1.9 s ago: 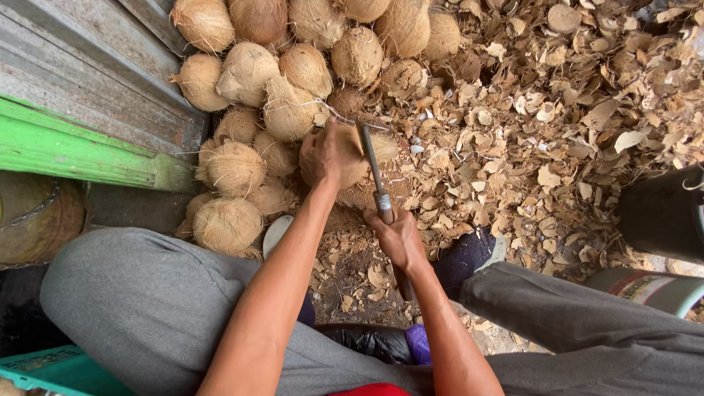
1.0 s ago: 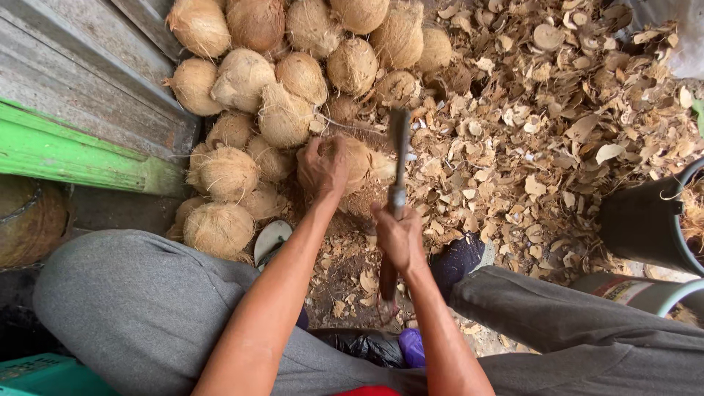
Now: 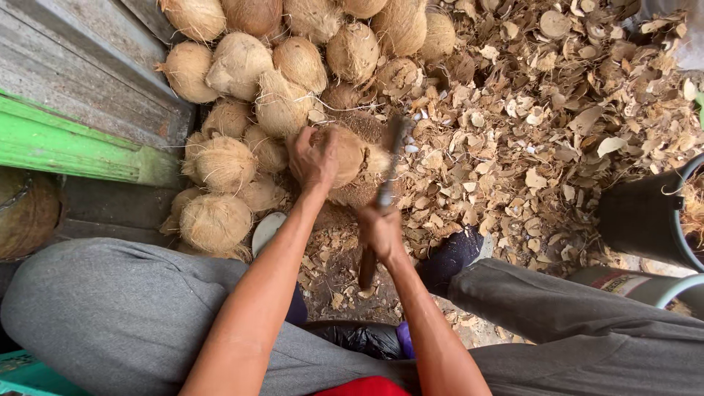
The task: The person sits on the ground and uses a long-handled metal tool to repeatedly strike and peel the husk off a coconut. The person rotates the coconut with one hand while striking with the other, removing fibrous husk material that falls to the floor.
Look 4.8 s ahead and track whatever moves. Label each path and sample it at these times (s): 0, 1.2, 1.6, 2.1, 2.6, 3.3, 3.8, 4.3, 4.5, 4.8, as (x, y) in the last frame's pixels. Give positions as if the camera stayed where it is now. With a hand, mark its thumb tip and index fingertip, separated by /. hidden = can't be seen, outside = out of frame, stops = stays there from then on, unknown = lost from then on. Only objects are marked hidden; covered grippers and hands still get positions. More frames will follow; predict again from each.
brown coconut: (336, 156) (342, 164) (348, 166) (326, 160) (331, 159) (333, 160) (330, 160) (331, 161) (336, 162) (337, 159)
hatchet with wooden handle: (384, 200) (419, 164) (419, 164) (419, 164) (419, 164) (419, 164) (419, 164) (419, 164) (419, 164) (414, 160)
tuft of coconut husk fiber: (376, 161) (355, 195) (365, 207) outside hidden hidden hidden hidden hidden hidden
left hand: (334, 132)/(321, 141) (364, 161)/(314, 136) (374, 173)/(337, 131) (351, 160)/(318, 129) (357, 153)/(332, 125) (357, 162)/(328, 125) (348, 146)/(319, 130) (355, 160)/(333, 134) (346, 143)/(322, 125) (338, 135)/(327, 133)
right hand: (364, 208)/(368, 216) (349, 212)/(363, 195) (367, 212)/(374, 193) outside outside (369, 164)/(369, 169) (479, 250)/(478, 248) unknown

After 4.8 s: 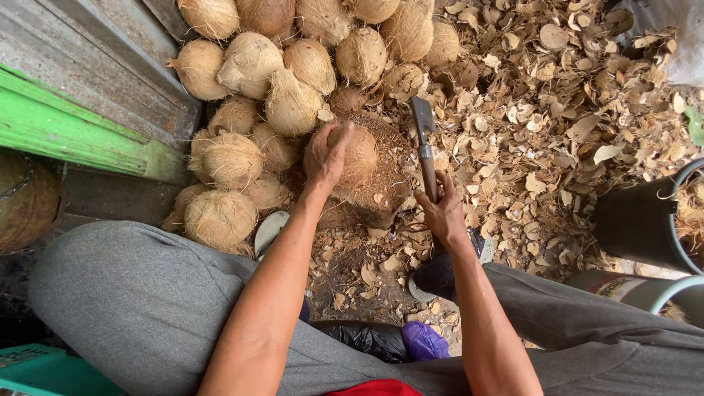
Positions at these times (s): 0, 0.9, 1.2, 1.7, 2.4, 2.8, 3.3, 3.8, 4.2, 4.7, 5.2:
brown coconut: (348, 154) (351, 156) (349, 159) (349, 155) (347, 160) (351, 162) (354, 164) (335, 163) (347, 156) (348, 159) (342, 163)
hatchet with wooden handle: (426, 157) (443, 182) (406, 195) (421, 191) (400, 198) (404, 188) (397, 204) (401, 208) (429, 184) (418, 204) (388, 204)
left hand: (352, 130)/(338, 128) (341, 126)/(343, 147) (340, 126)/(343, 146) (345, 129)/(343, 147) (343, 128)/(342, 144) (348, 138)/(345, 148) (362, 139)/(345, 140) (338, 133)/(334, 129) (340, 120)/(341, 148) (342, 124)/(341, 147) (336, 122)/(339, 142)
right hand: (423, 196)/(438, 181) (410, 208)/(417, 213) (391, 210)/(398, 223) (393, 204)/(399, 224) (390, 208)/(401, 224) (390, 201)/(403, 220) (385, 217)/(392, 232) (398, 217)/(405, 232) (403, 201)/(414, 227) (388, 206)/(395, 229) (378, 211)/(391, 234)

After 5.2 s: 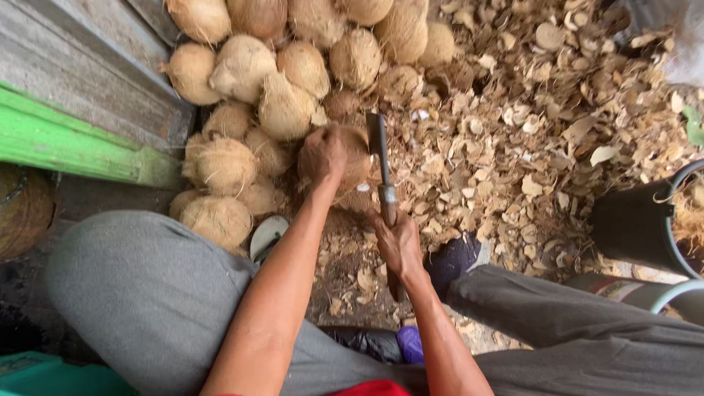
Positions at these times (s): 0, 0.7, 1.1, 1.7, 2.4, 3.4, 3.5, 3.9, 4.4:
hatchet with wooden handle: (387, 196) (394, 190) (399, 189) (427, 188) (399, 194) (396, 193) (395, 193) (394, 193) (406, 183)
left hand: (336, 116)/(338, 137) (347, 122)/(349, 137) (360, 135)/(344, 119) (352, 124)/(353, 138) (351, 118)/(353, 136) (351, 121)/(350, 139) (351, 121)/(349, 138) (351, 120)/(350, 135) (360, 129)/(350, 142)
right hand: (377, 203)/(391, 226) (383, 206)/(390, 223) (385, 206)/(390, 223) (397, 203)/(401, 224) (379, 203)/(387, 225) (379, 205)/(387, 224) (381, 207)/(387, 223) (378, 206)/(382, 221) (388, 203)/(394, 220)

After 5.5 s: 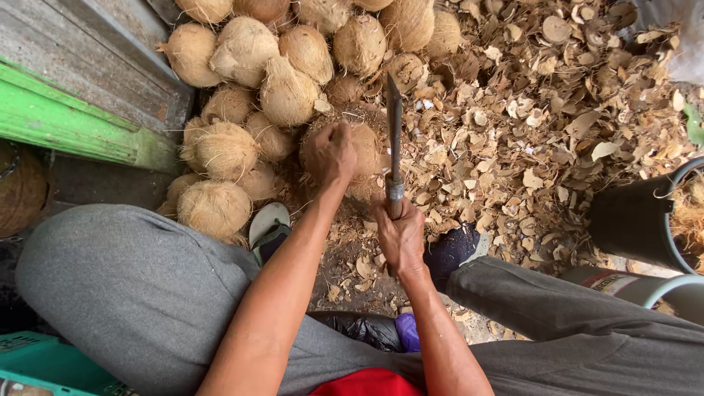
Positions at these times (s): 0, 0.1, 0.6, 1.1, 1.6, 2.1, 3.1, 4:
hatchet with wooden handle: (395, 189) (385, 196) (398, 203) (394, 203) (420, 188) (393, 196) (435, 187) (388, 193)
left hand: (341, 126)/(344, 143) (341, 126)/(343, 142) (348, 135)/(343, 136) (344, 127)/(343, 144) (339, 128)/(340, 151) (359, 132)/(335, 143) (337, 123)/(337, 146) (358, 144)/(343, 134)
right hand: (375, 205)/(377, 223) (376, 207)/(377, 225) (379, 221)/(387, 234) (381, 218)/(391, 235) (387, 207)/(393, 225) (381, 213)/(383, 227) (388, 205)/(391, 222) (371, 216)/(372, 226)

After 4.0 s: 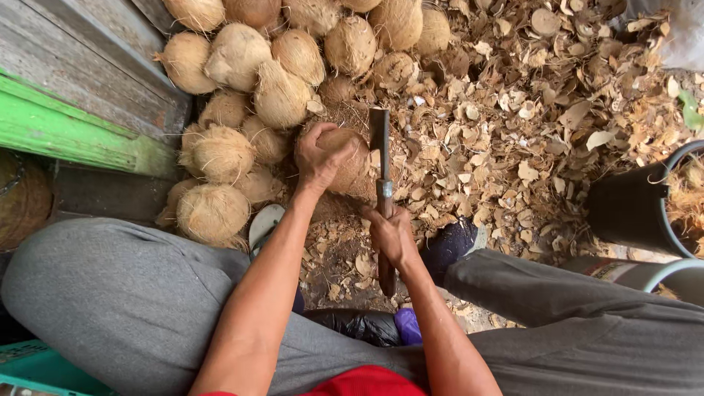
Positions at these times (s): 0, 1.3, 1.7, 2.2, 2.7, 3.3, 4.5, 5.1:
hatchet with wooden handle: (385, 191) (376, 195) (388, 189) (415, 178) (386, 195) (417, 179) (389, 177) (392, 189)
left hand: (354, 144)/(339, 134) (337, 133)/(333, 131) (347, 141)/(333, 125) (339, 124)/(341, 135) (342, 128)/(339, 129) (356, 135)/(343, 127) (351, 126)/(340, 123) (351, 128)/(329, 118)
right hand: (368, 214)/(369, 224) (368, 209)/(373, 225) (372, 207)/(377, 219) (382, 200)/(389, 219) (373, 204)/(379, 222) (383, 196)/(385, 214) (371, 194)/(379, 213) (375, 200)/(379, 213)

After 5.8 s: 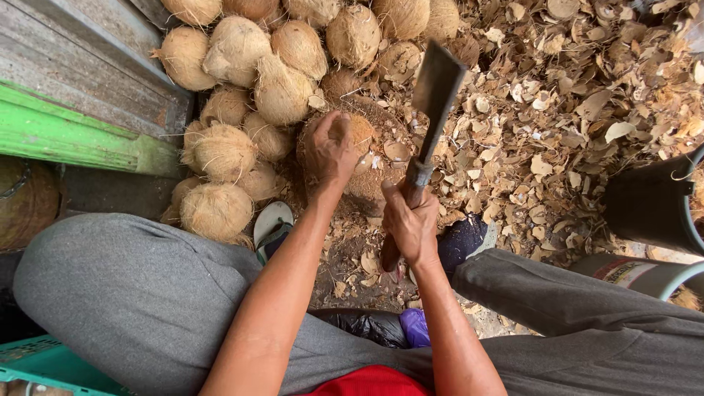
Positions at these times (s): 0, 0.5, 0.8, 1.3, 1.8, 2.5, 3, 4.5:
brown coconut: (343, 142) (341, 146) (345, 139) (337, 148) (333, 149) (334, 155) (338, 158) (341, 146)
hatchet with wooden handle: (418, 174) (384, 191) (391, 177) (392, 194) (390, 184) (379, 195) (394, 184) (383, 178)
left hand: (344, 125)/(338, 123) (346, 125)/(335, 120) (346, 124)/(336, 120) (332, 116)/(331, 119) (334, 116)/(329, 121) (343, 120)/(326, 118) (344, 128)/(331, 123) (336, 128)/(332, 120)
right hand: (379, 195)/(387, 217) (369, 201)/(374, 216) (376, 204)/(384, 222) (379, 214)/(383, 225) (369, 199)/(378, 217) (366, 206)/(370, 219) (381, 194)/(384, 204) (368, 199)/(376, 221)

